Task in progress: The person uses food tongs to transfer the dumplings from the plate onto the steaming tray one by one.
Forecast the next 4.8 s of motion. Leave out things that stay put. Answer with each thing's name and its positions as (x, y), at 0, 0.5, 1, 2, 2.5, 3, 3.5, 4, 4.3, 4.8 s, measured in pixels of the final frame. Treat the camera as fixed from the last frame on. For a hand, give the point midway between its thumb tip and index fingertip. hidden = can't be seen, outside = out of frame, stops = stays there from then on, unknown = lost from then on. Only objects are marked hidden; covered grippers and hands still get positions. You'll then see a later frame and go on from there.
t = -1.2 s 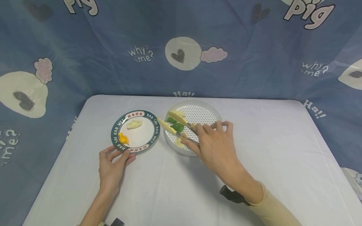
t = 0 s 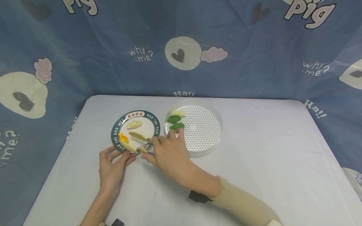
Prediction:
food tongs with pale yellow tips: (145, 146) (141, 147) (140, 147) (142, 146) (151, 141) (164, 135) (179, 130) (193, 125) (202, 123) (207, 123)
orange dumpling: (124, 139) (124, 139) (124, 139) (125, 139) (135, 133) (148, 125) (162, 117) (176, 112) (186, 109) (191, 108)
right hand: (144, 149) (140, 151) (139, 150) (140, 149) (148, 143) (162, 139) (177, 133) (191, 130) (199, 129) (206, 129)

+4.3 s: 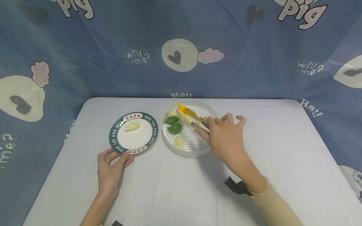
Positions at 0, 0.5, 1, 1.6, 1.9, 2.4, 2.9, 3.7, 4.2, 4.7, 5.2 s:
food tongs with pale yellow tips: (199, 124) (204, 124) (203, 124) (190, 126) (182, 128) (166, 132) (154, 133) (149, 132) (149, 132) (152, 133) (160, 132)
white dumpling: (132, 126) (132, 126) (132, 126) (132, 126) (132, 126) (132, 126) (132, 126) (132, 126) (133, 126) (137, 127) (143, 125)
right hand: (197, 129) (203, 129) (198, 129) (185, 129) (177, 131) (162, 133) (150, 136) (146, 135) (146, 136) (149, 136) (158, 135)

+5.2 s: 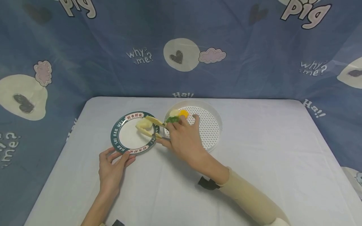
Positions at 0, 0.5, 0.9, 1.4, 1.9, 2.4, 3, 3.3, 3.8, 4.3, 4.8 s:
food tongs with pale yellow tips: (161, 131) (173, 129) (185, 128) (202, 123) (212, 123) (215, 123) (207, 123) (201, 125) (181, 131) (168, 135) (161, 147)
white dumpling: (145, 124) (156, 120) (166, 116) (184, 111) (195, 111) (199, 110) (197, 140) stops
right hand: (159, 135) (170, 132) (181, 130) (198, 126) (208, 127) (212, 128) (202, 126) (196, 127) (176, 133) (164, 139) (158, 149)

